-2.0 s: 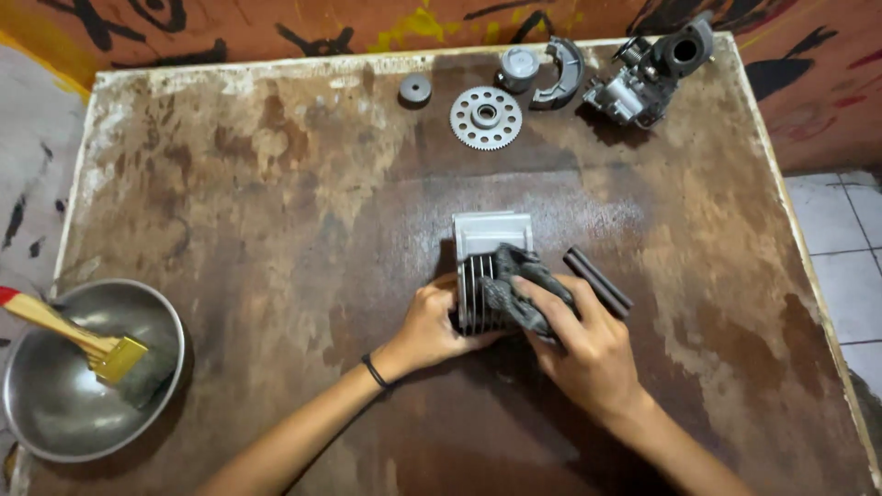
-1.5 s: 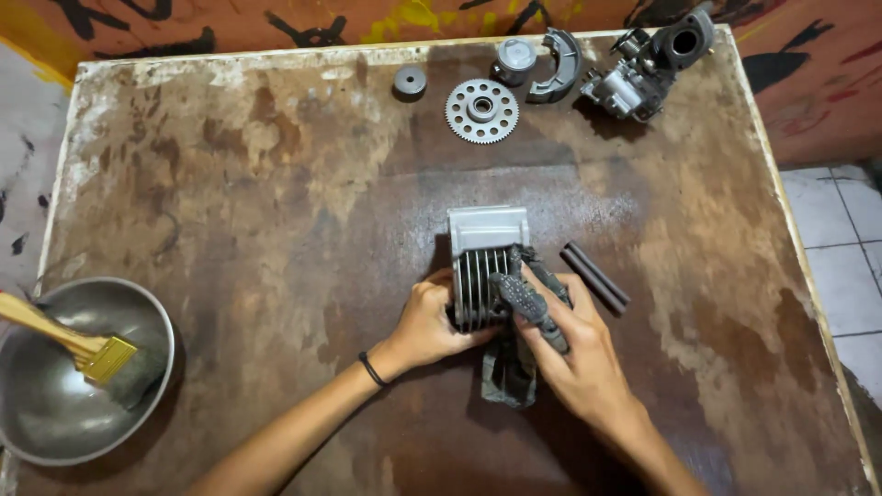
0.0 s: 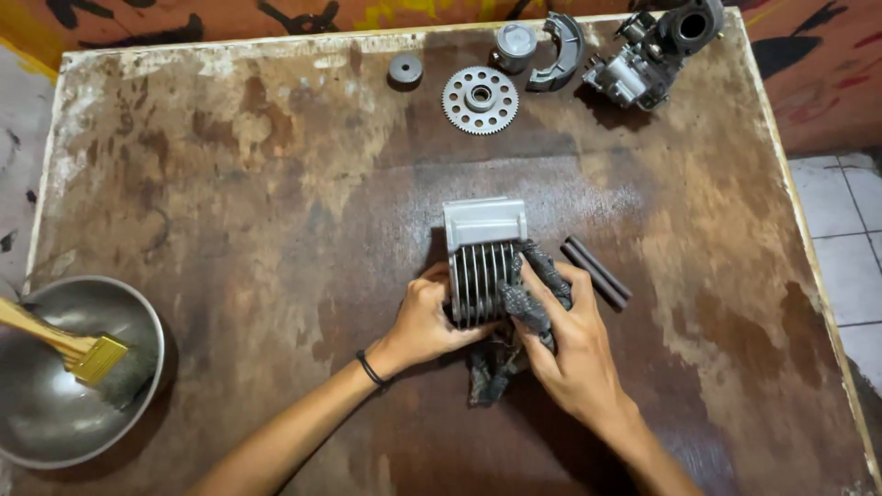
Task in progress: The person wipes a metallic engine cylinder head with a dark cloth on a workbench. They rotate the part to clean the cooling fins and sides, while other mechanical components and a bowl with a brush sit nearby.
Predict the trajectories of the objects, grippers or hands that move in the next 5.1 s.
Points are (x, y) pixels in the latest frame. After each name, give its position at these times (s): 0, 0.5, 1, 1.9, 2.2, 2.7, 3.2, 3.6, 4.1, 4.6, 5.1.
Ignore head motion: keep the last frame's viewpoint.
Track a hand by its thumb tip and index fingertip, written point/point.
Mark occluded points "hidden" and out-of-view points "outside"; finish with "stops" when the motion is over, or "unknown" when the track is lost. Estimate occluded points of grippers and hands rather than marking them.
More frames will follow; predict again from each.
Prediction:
dark grey cloth: (526, 306) (526, 262) (478, 248) (453, 257) (464, 278) (496, 336) (497, 292) (501, 306) (517, 311) (511, 317) (487, 287)
left hand: (491, 325)/(488, 294) (491, 326)/(486, 283) (487, 321)/(481, 270) (486, 323)/(474, 284) (491, 328)/(487, 293) (477, 319)/(475, 290) (492, 333)/(490, 297) (494, 331)/(495, 298) (488, 323)/(490, 288) (487, 321)/(485, 304) (489, 317)/(487, 289)
right hand: (521, 323)/(523, 263) (527, 281)/(511, 223) (486, 276)/(487, 197) (486, 296)/(452, 247) (508, 303)/(467, 258) (488, 354)/(484, 343) (520, 323)/(508, 275) (520, 340)/(509, 305) (528, 337)/(520, 277) (532, 336)/(512, 277) (504, 297)/(476, 243)

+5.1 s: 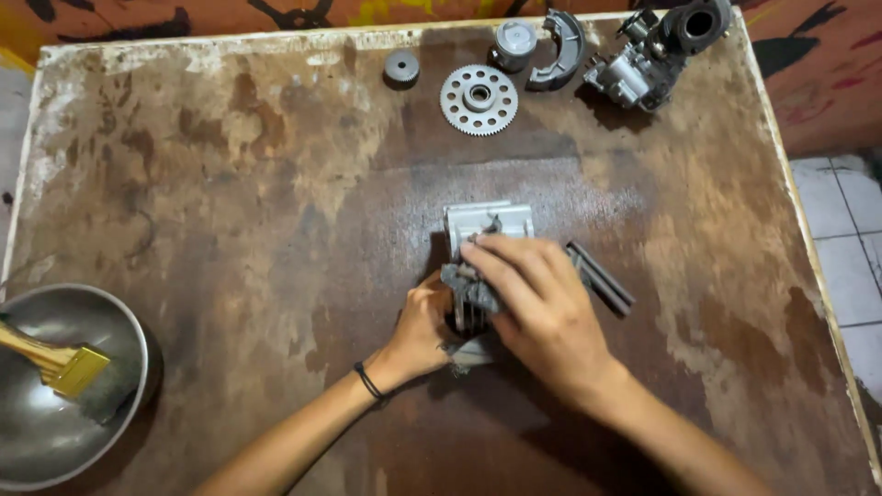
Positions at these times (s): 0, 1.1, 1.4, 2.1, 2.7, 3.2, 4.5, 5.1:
dark grey cloth: (482, 292) (526, 329) (525, 331) (527, 329) (535, 313) (522, 311) (521, 341) (497, 295)
left hand: (483, 322)/(481, 294) (494, 338)/(485, 297) (491, 338)/(485, 306) (493, 338)/(488, 303) (491, 341)/(486, 298) (492, 336)/(484, 296) stops
right hand: (499, 302)/(472, 248) (525, 341)/(523, 297) (532, 333)/(531, 302) (534, 347)/(537, 308) (543, 315)/(537, 273) (542, 325)/(531, 273) (537, 358)/(530, 306) (515, 305)/(498, 260)

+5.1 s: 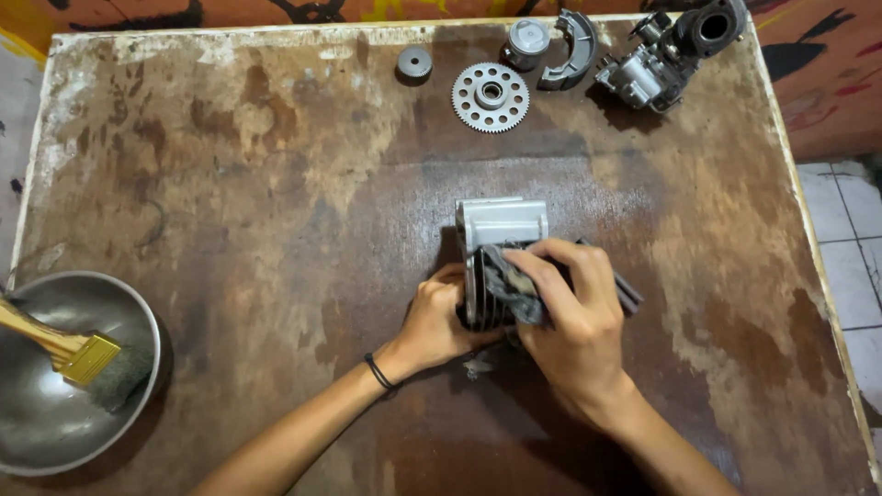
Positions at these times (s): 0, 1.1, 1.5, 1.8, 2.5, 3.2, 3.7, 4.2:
dark grey cloth: (513, 289) (563, 294) (566, 297) (562, 291) (560, 292) (561, 288) (524, 273) (531, 269)
right hand: (530, 299)/(516, 254) (484, 218)/(490, 197) (492, 223)/(501, 200) (472, 215)/(518, 190) (523, 189)/(527, 189) (533, 177)/(531, 209) (491, 238)/(508, 196) (519, 263)/(522, 216)

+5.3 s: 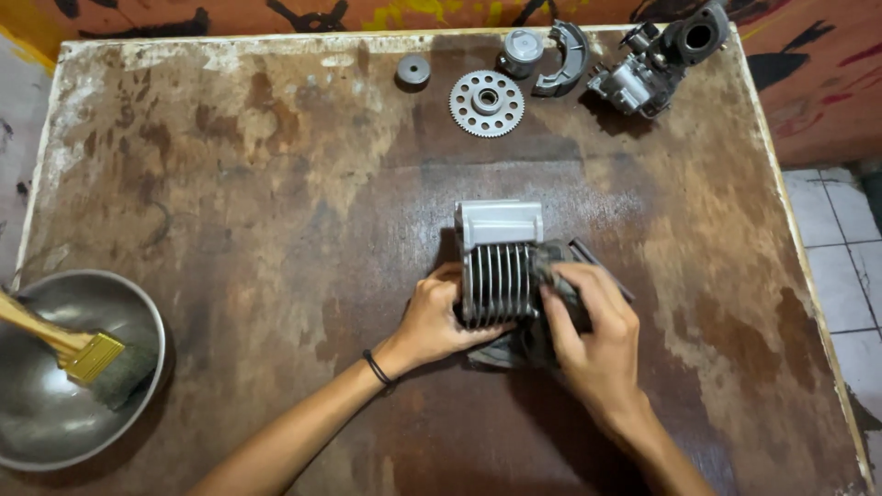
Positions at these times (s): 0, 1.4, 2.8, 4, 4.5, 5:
right hand: (551, 293)/(556, 271) (558, 289)/(547, 267) (558, 313)/(544, 286) (588, 293)/(537, 268) (588, 301)/(540, 270) (585, 291)/(540, 265)

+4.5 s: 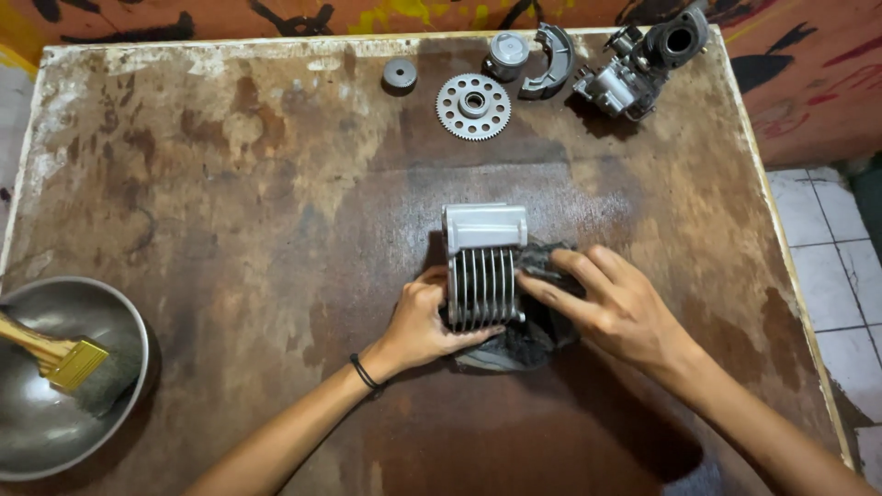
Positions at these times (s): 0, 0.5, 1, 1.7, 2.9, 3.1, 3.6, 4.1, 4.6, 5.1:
dark grey cloth: (540, 306) (540, 309) (537, 316) (527, 306) (540, 315) (543, 336) (523, 312) (518, 308) (529, 284) (533, 279)
left hand: (491, 332)/(485, 295) (491, 333)/(489, 299) (493, 332)/(487, 300) (487, 338)/(485, 302) (485, 337)/(484, 306) (492, 333)/(487, 301) (473, 319)/(475, 297) (472, 322)/(473, 300) (490, 333)/(484, 294) (495, 328)/(489, 295)
right hand: (574, 304)/(525, 273) (571, 294)/(525, 269) (541, 325)/(531, 304) (517, 311)/(534, 270) (527, 327)/(533, 299) (546, 364)/(542, 322) (487, 342)/(455, 312) (495, 345)/(452, 309) (528, 271)/(540, 207) (524, 203)/(547, 223)

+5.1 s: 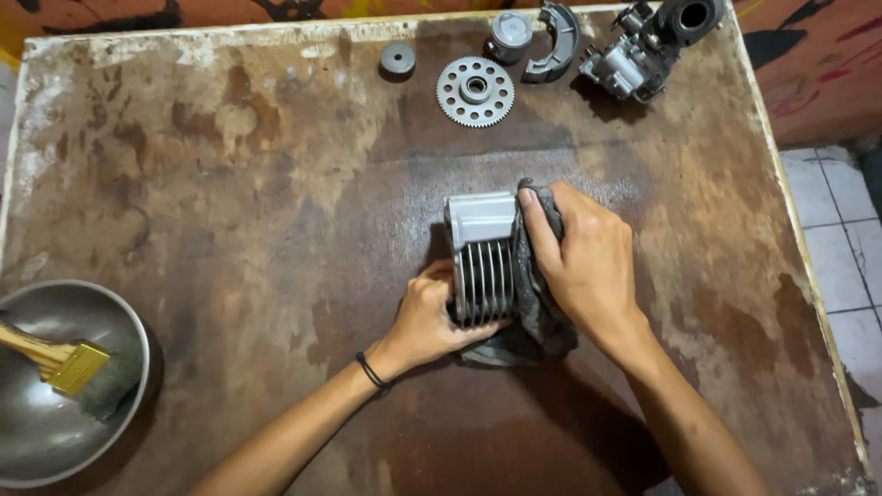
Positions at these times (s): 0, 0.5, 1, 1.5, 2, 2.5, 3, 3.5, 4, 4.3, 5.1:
dark grey cloth: (539, 276) (541, 276) (539, 276) (539, 276) (540, 271) (523, 305) (520, 310) (515, 291) (514, 284) (507, 285) (505, 275)
left hand: (499, 325)/(493, 290) (502, 326)/(496, 292) (499, 325)/(491, 289) (500, 327)/(492, 292) (501, 330)/(492, 293) (495, 329)/(489, 288) (487, 333)/(488, 289) (488, 329)/(478, 301) (486, 325)/(475, 301) (488, 327)/(480, 301) (484, 320)/(480, 291)
right hand: (528, 197)/(553, 216) (533, 207)/(543, 221) (529, 212)/(537, 205) (508, 219)/(510, 208) (538, 183)/(548, 188) (495, 332)/(509, 276) (497, 327)/(503, 277) (498, 311)/(510, 266) (500, 314)/(507, 252) (491, 308)/(496, 253) (478, 302)/(472, 249)

